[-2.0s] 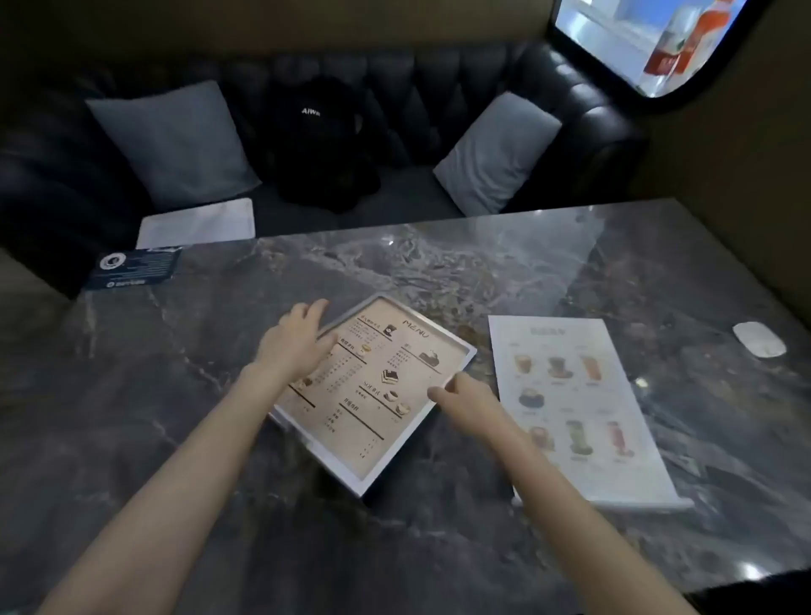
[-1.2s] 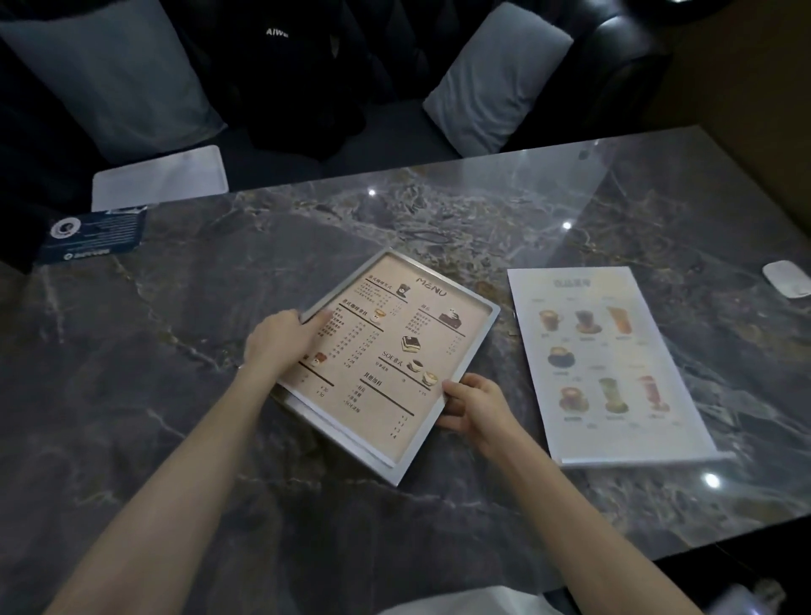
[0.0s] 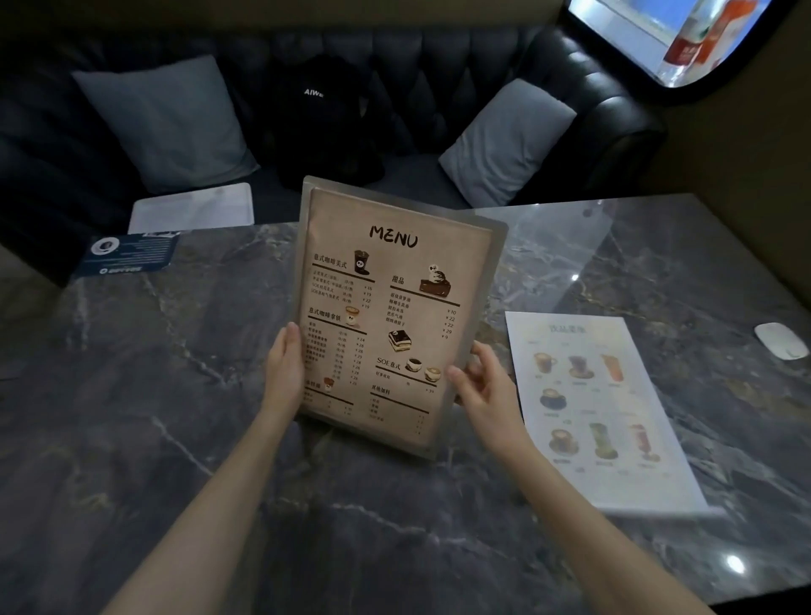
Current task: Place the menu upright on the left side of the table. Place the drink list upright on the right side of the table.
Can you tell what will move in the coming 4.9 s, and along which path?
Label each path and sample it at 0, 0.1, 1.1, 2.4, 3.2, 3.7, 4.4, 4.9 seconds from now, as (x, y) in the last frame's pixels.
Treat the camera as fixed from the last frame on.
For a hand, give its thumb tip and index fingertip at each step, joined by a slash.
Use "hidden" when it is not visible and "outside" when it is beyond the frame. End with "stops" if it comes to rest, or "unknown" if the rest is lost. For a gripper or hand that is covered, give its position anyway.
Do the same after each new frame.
brown menu in metal frame stand: (384, 321) (382, 327) (366, 356) (376, 359) stops
white drink list in acrylic stand: (592, 404) (592, 404) (592, 404) (605, 405) (632, 319) (632, 331) (701, 312) outside
left hand: (296, 322)/(320, 330) (292, 325)/(313, 325) (337, 380)/(304, 388) (552, 419)/(526, 413) (569, 352)/(533, 346) (554, 349)/(524, 345) (605, 316)/(573, 306) outside/(779, 273)
right hand: (450, 369)/(449, 344) (447, 377)/(448, 349) (470, 396)/(460, 386) (657, 434)/(655, 405) (679, 343)/(689, 333) (683, 352)/(678, 339) (745, 353)/(734, 345) outside

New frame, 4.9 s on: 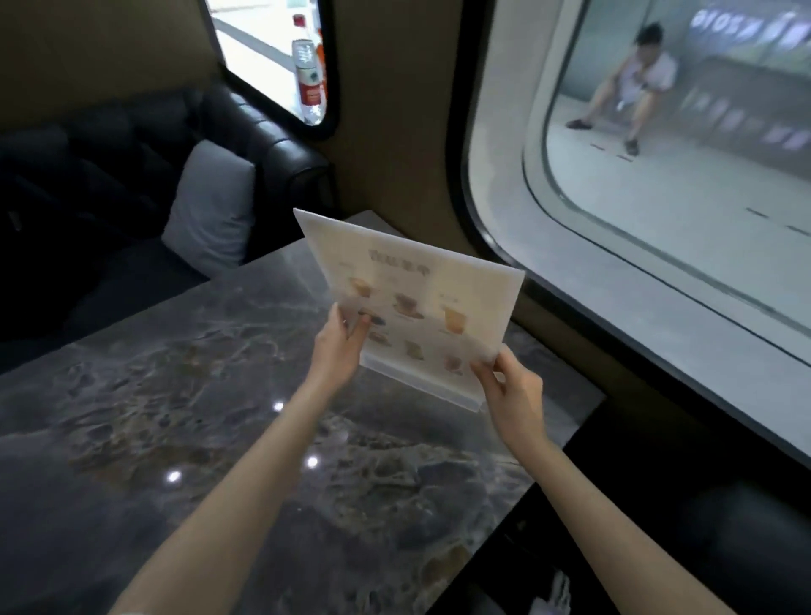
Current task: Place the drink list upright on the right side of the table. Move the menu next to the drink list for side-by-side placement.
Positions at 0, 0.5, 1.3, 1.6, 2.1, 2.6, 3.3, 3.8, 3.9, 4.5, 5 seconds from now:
white drink list in acrylic stand: (409, 323) (501, 279) (506, 276) (506, 276) (508, 274) (520, 262) (528, 282) stops
left hand: (366, 310)/(353, 298) (460, 260)/(448, 250) (477, 255)/(464, 244) (482, 254)/(464, 242) (488, 254)/(471, 241) (445, 303)/(438, 308) (101, 495)/(64, 441) outside outside outside outside
right hand: (475, 362)/(475, 350) (557, 322)/(554, 317) (554, 310)/(552, 308) (555, 311)/(553, 307) (553, 317)/(558, 316) (518, 328)/(523, 342) (197, 427)/(198, 383) outside outside outside outside

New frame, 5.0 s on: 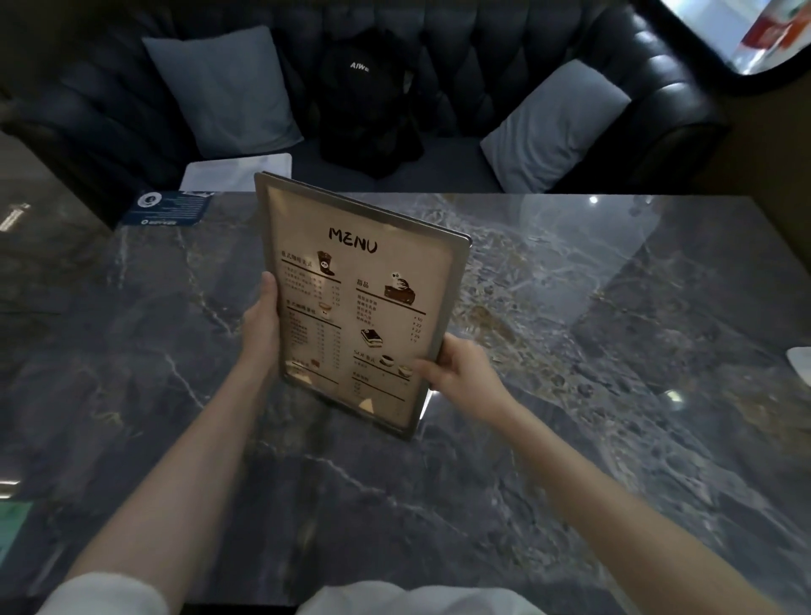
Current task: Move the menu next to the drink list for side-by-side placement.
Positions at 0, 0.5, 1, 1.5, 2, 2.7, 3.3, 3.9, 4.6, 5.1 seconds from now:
brown menu in metal frame stand: (355, 311) (510, 292) (771, 255) outside outside outside outside outside outside outside
left hand: (272, 270)/(305, 290) (424, 234)/(445, 268) (658, 192)/(657, 236) outside/(801, 194) outside outside outside/(810, 178) outside outside outside
right hand: (413, 362)/(408, 344) (563, 351)/(555, 332) (801, 333)/(804, 316) outside outside outside outside outside outside outside

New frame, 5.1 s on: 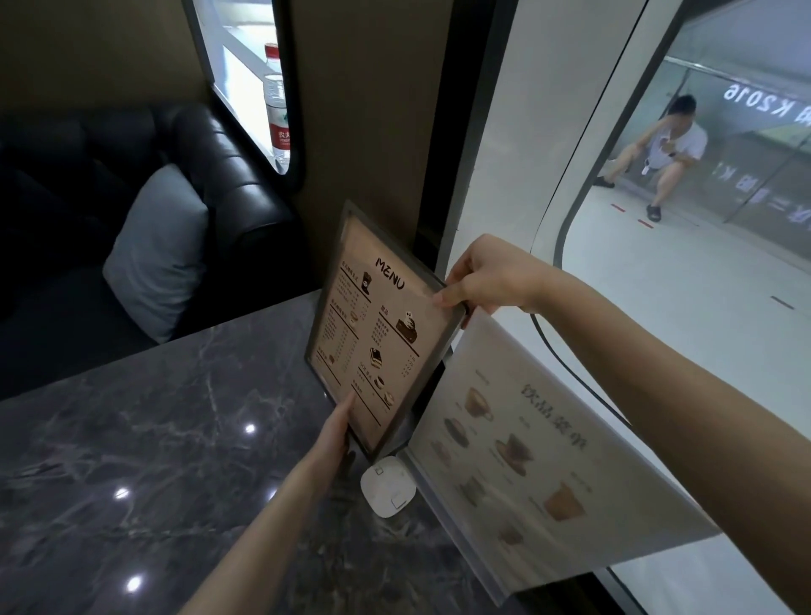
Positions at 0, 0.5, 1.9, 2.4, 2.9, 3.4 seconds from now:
brown menu in metal frame stand: (376, 334) (389, 328) (387, 358) stops
white drink list in acrylic stand: (516, 465) (516, 465) (505, 467) (491, 468) stops
left hand: (358, 395)/(376, 396) (369, 392)/(387, 393) (454, 558)/(438, 502) (432, 556)/(423, 505) stops
right hand: (429, 297)/(440, 303) (443, 292)/(451, 299) (541, 365)/(545, 380) (538, 358)/(548, 373) stops

